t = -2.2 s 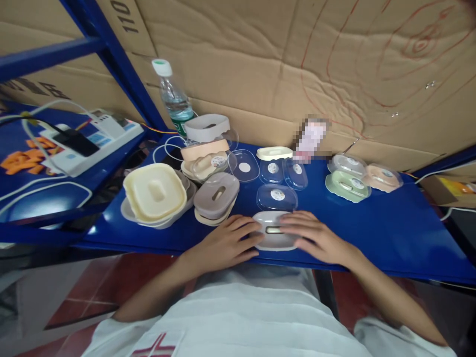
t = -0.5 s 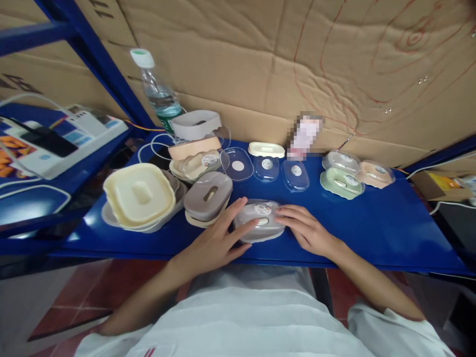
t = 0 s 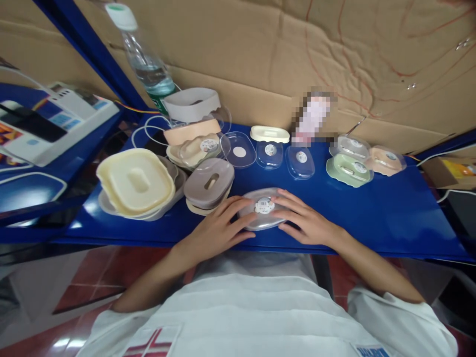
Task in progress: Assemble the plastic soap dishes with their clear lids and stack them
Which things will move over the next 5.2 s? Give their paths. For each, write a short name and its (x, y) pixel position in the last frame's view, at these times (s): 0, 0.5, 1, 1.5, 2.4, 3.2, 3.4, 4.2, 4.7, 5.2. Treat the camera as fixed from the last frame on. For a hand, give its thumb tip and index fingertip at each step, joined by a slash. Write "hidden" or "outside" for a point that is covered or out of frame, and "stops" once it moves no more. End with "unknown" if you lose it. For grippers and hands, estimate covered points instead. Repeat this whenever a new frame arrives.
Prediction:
gray soap dish: (263, 211) (264, 204) (363, 216) (402, 188) stops
clear lid with sticker: (263, 205) (264, 198) (366, 210) (403, 184) stops
cream soap dish tray: (269, 134) (269, 134) (269, 134) (269, 134) (271, 135) (267, 202) (278, 228) (269, 217) (273, 213) (278, 216)
gray slotted soap dish shell: (209, 181) (209, 181) (209, 181) (209, 181) (209, 181) (235, 184) (267, 201) (269, 215) (274, 213) (279, 217)
clear lid with sticker: (300, 162) (300, 162) (300, 162) (300, 162) (300, 162) (300, 162) (300, 162) (300, 162) (314, 178) (325, 194)
left hand: (250, 231)/(258, 216) (249, 226)/(259, 211) (248, 227)/(260, 217) (250, 228)/(258, 219) (242, 220)/(249, 214) (228, 215)/(243, 208) (249, 225)/(266, 224) (266, 244)/(275, 231) (260, 237)/(267, 228) (260, 238)/(269, 218)
right hand: (281, 227)/(267, 215) (281, 223)/(269, 209) (368, 233)/(373, 217) (359, 186)/(361, 166) (280, 160)/(276, 151) (286, 221)/(272, 219) (302, 224)/(286, 217) (285, 238)/(273, 226) (297, 211)/(303, 190) (323, 215)/(334, 198)

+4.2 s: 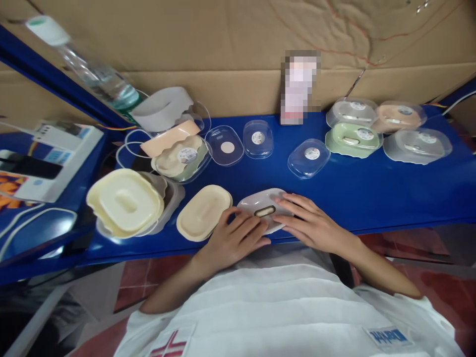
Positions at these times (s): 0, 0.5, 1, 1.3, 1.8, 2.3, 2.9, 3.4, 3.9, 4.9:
gray slotted soap dish shell: (264, 209) (269, 206) (274, 210) (270, 211) (269, 215) (269, 213) (269, 211) (383, 109) (359, 103) (361, 103)
clear lid with sticker: (309, 159) (309, 158) (323, 175) (271, 205) (269, 209) (270, 208) (268, 206) (387, 100) (360, 96) (364, 95)
cream soap dish tray: (203, 212) (203, 212) (203, 212) (203, 212) (203, 212) (203, 212) (203, 212) (203, 212) (213, 207) (249, 200)
clear lid with sticker: (225, 145) (225, 145) (225, 145) (225, 145) (225, 145) (225, 145) (225, 145) (225, 145) (225, 145) (231, 153)
left hand: (267, 237)/(273, 224) (260, 232)/(266, 222) (260, 233)/(265, 212) (261, 234)/(263, 203) (261, 235)/(262, 208) (262, 235)/(261, 210) (262, 233)/(256, 209) (259, 236)/(265, 225) (217, 230)/(232, 225) (235, 222)/(238, 215)
right hand: (287, 228)/(271, 219) (296, 198)/(299, 174) (326, 197)/(335, 177) (297, 227)/(280, 219) (286, 228)/(271, 216) (284, 228)/(274, 208) (286, 225)/(273, 208) (389, 125)/(400, 95) (347, 119)/(338, 102) (243, 176)/(241, 168)

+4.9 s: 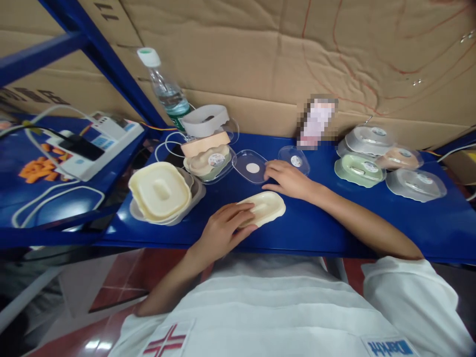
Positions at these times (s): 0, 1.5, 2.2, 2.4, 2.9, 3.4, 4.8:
cream soap dish tray: (261, 209) (263, 208) (259, 208) (261, 208) (273, 219) (272, 219) (262, 203)
peach slotted soap dish shell: (205, 144) (205, 144) (205, 144) (205, 144) (205, 144) (196, 147) (306, 245)
clear lid with sticker: (251, 166) (284, 174) (262, 202) (266, 191) (266, 180) (269, 176) (269, 176)
left hand: (251, 226)/(254, 220) (255, 227)/(257, 211) (251, 223)/(254, 199) (252, 222)/(252, 196) (256, 235)/(260, 226) (254, 236)/(259, 227) (248, 220)/(252, 215)
right hand: (260, 186)/(258, 179) (289, 194)/(288, 170) (278, 222)/(261, 207) (284, 209)/(269, 192) (265, 176)/(251, 161) (204, 156)/(204, 139) (313, 266)/(307, 259)

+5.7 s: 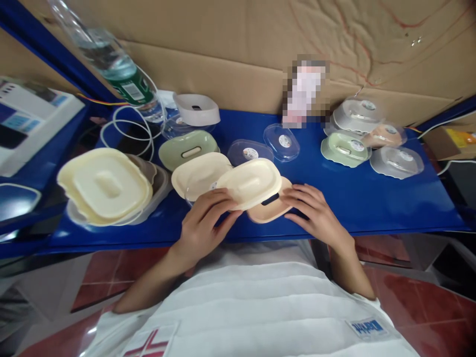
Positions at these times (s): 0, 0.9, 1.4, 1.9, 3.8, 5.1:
cream soap dish tray: (249, 183) (266, 208) (266, 215) (264, 211) hidden hidden
peach slotted soap dish shell: (271, 205) (266, 205) (267, 215) (266, 213) hidden (400, 127)
clear lid with sticker: (250, 154) (250, 154) (266, 170) (276, 197) hidden (405, 122)
cream soap dish tray: (199, 176) (199, 176) (199, 176) (199, 176) (199, 176) (240, 198)
clear lid with sticker: (207, 185) (207, 185) (207, 185) (207, 185) (207, 185) (282, 173)
left hand: (238, 213)/(238, 208) (255, 234)/(255, 223) (251, 236)/(254, 230) (249, 231)/(254, 224) (235, 207)/(235, 193) (239, 219)/(242, 195)
right hand: (293, 215)/(286, 200) (287, 222)/(274, 211) (269, 190)/(269, 165) (295, 218)/(285, 191) unknown

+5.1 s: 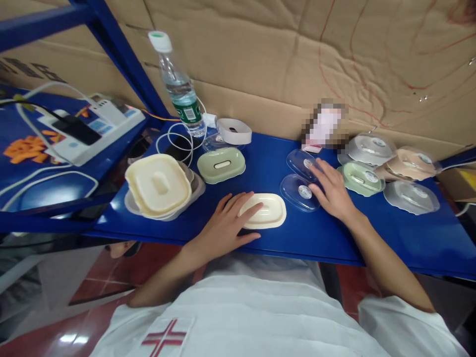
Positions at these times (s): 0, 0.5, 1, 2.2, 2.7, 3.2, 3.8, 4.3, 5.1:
clear lid with sticker: (300, 192) (299, 196) (299, 196) (271, 208) (267, 210) (375, 178) (375, 169) stops
gray slotted soap dish shell: (234, 131) (231, 133) (268, 191) (265, 215) (265, 216) (371, 182) (370, 172) stops
green slotted soap dish shell: (221, 165) (221, 165) (221, 165) (221, 165) (221, 165) (221, 165) (221, 165) (234, 168) (265, 150)
cream soap dish tray: (222, 165) (222, 165) (222, 165) (222, 165) (222, 165) (222, 165) (222, 165) (232, 184) (263, 208)
left hand: (256, 231)/(262, 208) (254, 232)/(259, 205) (251, 234)/(259, 204) (255, 234)/(254, 195) (255, 234)/(257, 197) (254, 232)/(262, 207) (254, 231)/(262, 213) (253, 233)/(262, 217) (253, 229)/(258, 220)
right hand: (308, 188)/(304, 171) (238, 153)/(229, 134) (293, 207)/(277, 204) (288, 228)/(274, 213) (274, 232)/(262, 215) (365, 200)/(377, 176) (296, 186)/(290, 169) (238, 184)/(240, 172) (293, 169)/(293, 154)

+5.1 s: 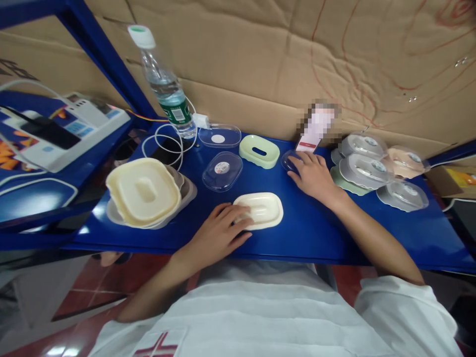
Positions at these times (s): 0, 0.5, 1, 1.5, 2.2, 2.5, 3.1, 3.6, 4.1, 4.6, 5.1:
clear lid with sticker: (293, 162) (297, 173) (291, 187) (294, 189) (294, 189) (296, 183) (281, 179) (263, 205) (261, 210) (362, 191) (432, 194)
green slotted soap dish shell: (259, 151) (259, 151) (259, 151) (256, 158) (256, 206) (256, 206) (260, 213) (261, 214) (261, 214) (356, 193) (426, 196)
left hand: (248, 233)/(253, 223) (250, 233)/(252, 217) (250, 233)/(250, 215) (245, 225)/(242, 197) (245, 224)/(251, 211) (245, 225)/(248, 200) (247, 231)/(245, 196) (247, 232)/(242, 195) (247, 231)/(247, 198) (248, 230)/(251, 200) (239, 209)/(236, 185)
right hand: (289, 169)/(288, 154) (297, 184)/(299, 164) (288, 197)/(286, 176) (270, 174)/(263, 167) (279, 224)/(267, 209) (299, 195)/(298, 172) (290, 196)/(290, 176) (282, 225)/(274, 201) (278, 230)/(266, 212) (357, 218)/(382, 195) (432, 217)/(447, 191)

